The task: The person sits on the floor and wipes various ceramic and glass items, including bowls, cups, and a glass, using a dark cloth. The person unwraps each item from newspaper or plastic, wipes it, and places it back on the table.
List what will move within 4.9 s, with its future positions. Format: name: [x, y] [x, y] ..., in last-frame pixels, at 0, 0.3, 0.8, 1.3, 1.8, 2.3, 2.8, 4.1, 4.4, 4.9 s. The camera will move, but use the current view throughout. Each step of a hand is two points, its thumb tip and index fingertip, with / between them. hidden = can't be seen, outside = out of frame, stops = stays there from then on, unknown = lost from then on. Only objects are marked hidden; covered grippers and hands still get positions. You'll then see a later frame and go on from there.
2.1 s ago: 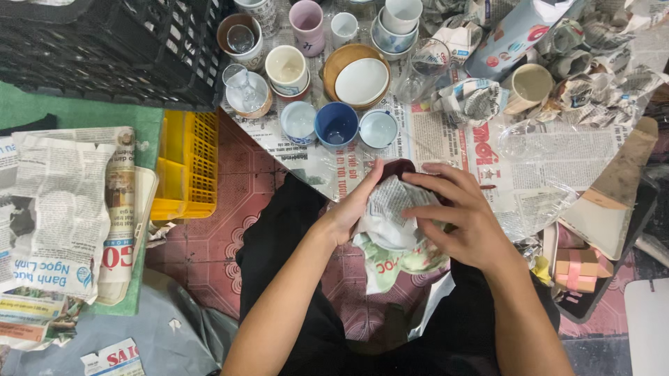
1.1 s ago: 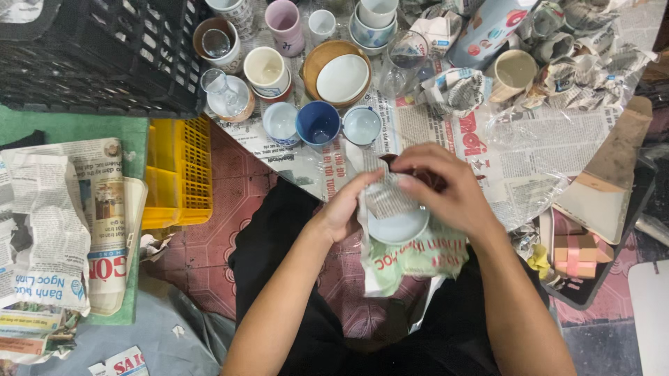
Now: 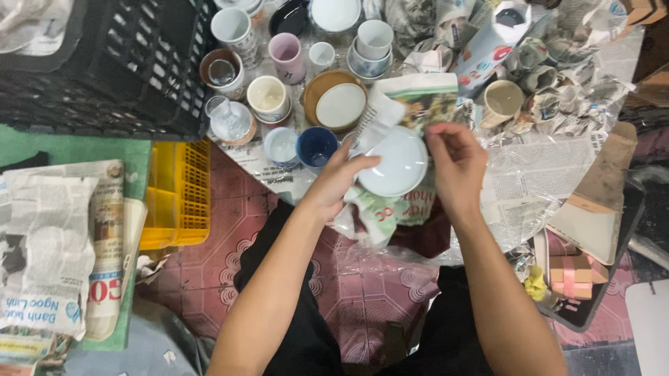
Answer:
small white ceramic saucer: [393, 162] [382, 152] [404, 151] [419, 155] [413, 157] [410, 160] [388, 182] [374, 192] [370, 189] [365, 184]
newspaper sheet with green and red print: [402, 157] [384, 132] [367, 162] [49, 31] [44, 31] [22, 50] stops
dark maroon cloth: [420, 232] [420, 232] [420, 232] [420, 232] [420, 232] [420, 232] [420, 232] [375, 171] [375, 176] [376, 182]
left hand: [379, 160]/[364, 134] [349, 133]/[369, 133] [354, 155]/[356, 130] outside/[8, 15] [44, 30]/[49, 34] [8, 32]/outside [349, 154]/[394, 157] [357, 169]/[384, 158] [353, 170]/[384, 166] [342, 162]/[375, 157]
right hand: [432, 133]/[431, 129] [408, 150]/[418, 146] [425, 145]/[425, 156] [438, 145]/[434, 154] [434, 147]/[433, 158] [433, 150]/[436, 162] [413, 175]/[415, 186] [378, 202]/[379, 165] [377, 212]/[369, 180] [386, 222]/[375, 205]

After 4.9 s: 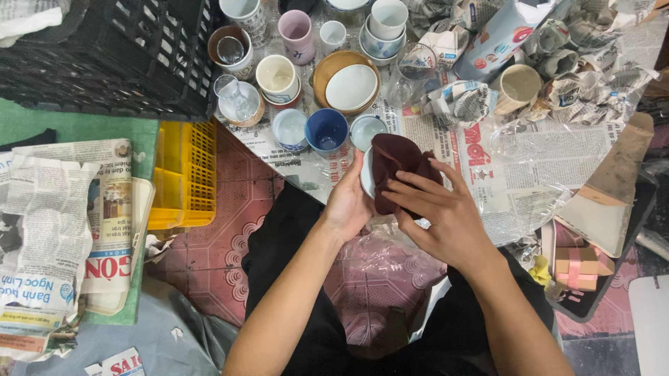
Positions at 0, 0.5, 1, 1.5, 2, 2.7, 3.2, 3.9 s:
small white ceramic saucer: [376, 174] [384, 174] [382, 175] [379, 177] [382, 179] [386, 183] [372, 199] [395, 162]
dark maroon cloth: [401, 169] [398, 157] [400, 165] [401, 169] [403, 167] [401, 163] [398, 173] [405, 190]
left hand: [354, 152]/[388, 148] [362, 157]/[393, 151] [358, 156]/[392, 158] [359, 152]/[394, 149] [362, 156]/[396, 159] [365, 155]/[398, 157] [354, 152]/[387, 156] [376, 152]/[391, 143]
right hand: [398, 214]/[387, 197] [390, 197]/[394, 156] [378, 217]/[374, 177] [408, 205]/[400, 188] [379, 206]/[376, 175] [403, 194]/[400, 168] [400, 229]/[389, 210] [403, 191]/[412, 163]

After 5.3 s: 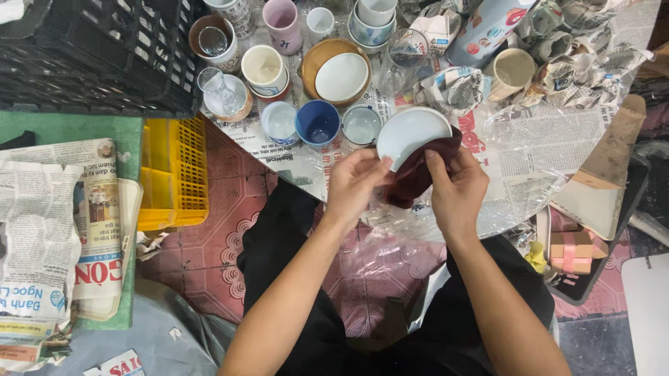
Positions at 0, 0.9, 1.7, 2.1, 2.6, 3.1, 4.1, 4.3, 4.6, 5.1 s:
small white ceramic saucer: [412, 138] [405, 148] [411, 154] [416, 154] [411, 157] [377, 90] [322, 63] [323, 63] [319, 67] [318, 65]
dark maroon cloth: [422, 170] [429, 175] [430, 181] [433, 182] [442, 184] [470, 173] [434, 164] [445, 162] [443, 167] [403, 166]
left hand: [387, 160]/[388, 156] [382, 155]/[377, 135] [393, 171]/[393, 149] [397, 174]/[396, 149] [393, 172]/[393, 146] [346, 102]/[343, 81] [302, 63]/[291, 51] [302, 64]/[292, 52] [303, 66]/[293, 62] [411, 247]/[440, 223]
right hand: [431, 153]/[432, 142] [426, 159]/[430, 143] [450, 143]/[431, 143] [447, 153]/[444, 141] [439, 152]/[431, 141] [470, 134]/[448, 124] [411, 144]/[415, 137] [403, 141]/[405, 135] [393, 143]/[396, 139] [415, 128]/[445, 95]

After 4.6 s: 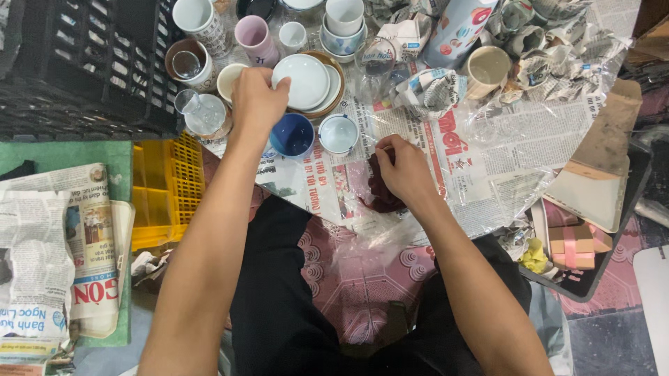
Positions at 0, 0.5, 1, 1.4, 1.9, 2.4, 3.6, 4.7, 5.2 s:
dark maroon cloth: [387, 183] [345, 185] stops
newspaper sheet with blue print: [431, 92] [431, 92] [405, 101] [387, 146] [372, 159] [369, 156] [372, 171] [388, 178] [372, 193]
left hand: [286, 81]/[276, 78] [380, 258]/[404, 234] [341, 179]/[334, 162] [368, 162]/[355, 144] [372, 158]/[365, 135] [333, 140]/[356, 134] [359, 157]/[363, 137] [355, 153]/[373, 152] [337, 141]/[366, 159]
right hand: [379, 151]/[382, 147] [400, 135]/[427, 101] [402, 128]/[415, 120] [395, 186]/[400, 167] [378, 185]/[392, 156] [411, 176]/[410, 171] [391, 172]/[394, 167] [445, 146]/[445, 120] [419, 170]/[421, 170]

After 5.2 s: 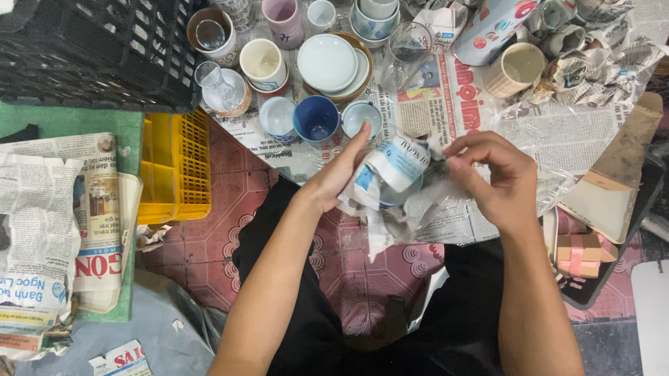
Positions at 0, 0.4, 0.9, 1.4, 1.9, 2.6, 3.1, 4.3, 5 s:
dark maroon cloth: [412, 188] [412, 188] [412, 188] [412, 188] [412, 188] [412, 188] [412, 188] [412, 188] [449, 147]
newspaper sheet with blue print: [400, 183] [403, 199] [412, 183] [405, 175] [400, 186] [287, 124] hidden [109, 178] [109, 178]
blue and white checkered cup: [397, 188] [401, 194] [399, 190] [406, 188] [410, 183] [444, 119] [431, 127] [388, 149] [399, 157]
left hand: [363, 128]/[387, 149] [385, 152]/[402, 163] [378, 157]/[394, 158] [371, 131]/[405, 148] [381, 156]/[388, 148] [223, 140]/[230, 83] [102, 10]/outside [361, 123]/[391, 122] [377, 135]/[392, 127]
right hand: [451, 162]/[454, 163] [425, 166]/[426, 156] [439, 134]/[457, 123] [420, 173]/[420, 164] [426, 168]/[423, 165] [465, 112]/[461, 121] [454, 118]/[452, 122] [431, 149]/[439, 149] [455, 173]/[456, 159]

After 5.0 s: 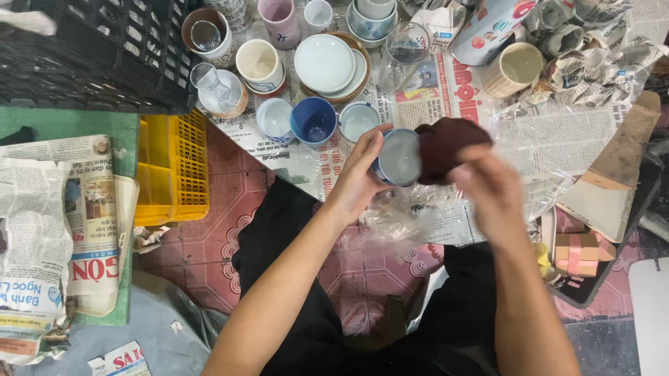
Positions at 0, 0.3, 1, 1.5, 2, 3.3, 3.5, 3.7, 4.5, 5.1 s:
dark maroon cloth: [450, 148] [416, 146] [408, 156] [410, 170] [405, 171] [416, 157] [417, 157] [421, 157] [418, 165] [427, 166]
left hand: [375, 135]/[391, 126] [378, 136]/[394, 129] [381, 141]/[391, 128] [396, 157]/[397, 127] [378, 138]/[398, 137] [367, 125]/[408, 144] [372, 132]/[405, 144] [375, 140]/[404, 140] [368, 127]/[406, 148] [393, 189]/[404, 124]
right hand: [455, 174]/[456, 160] [401, 195]/[393, 169] [394, 196]/[389, 179] [392, 204]/[386, 168] [390, 198]/[391, 179] [396, 198]/[402, 186] [401, 200]/[406, 190] [400, 200]/[407, 191] [389, 204]/[402, 197] [395, 203]/[399, 189]

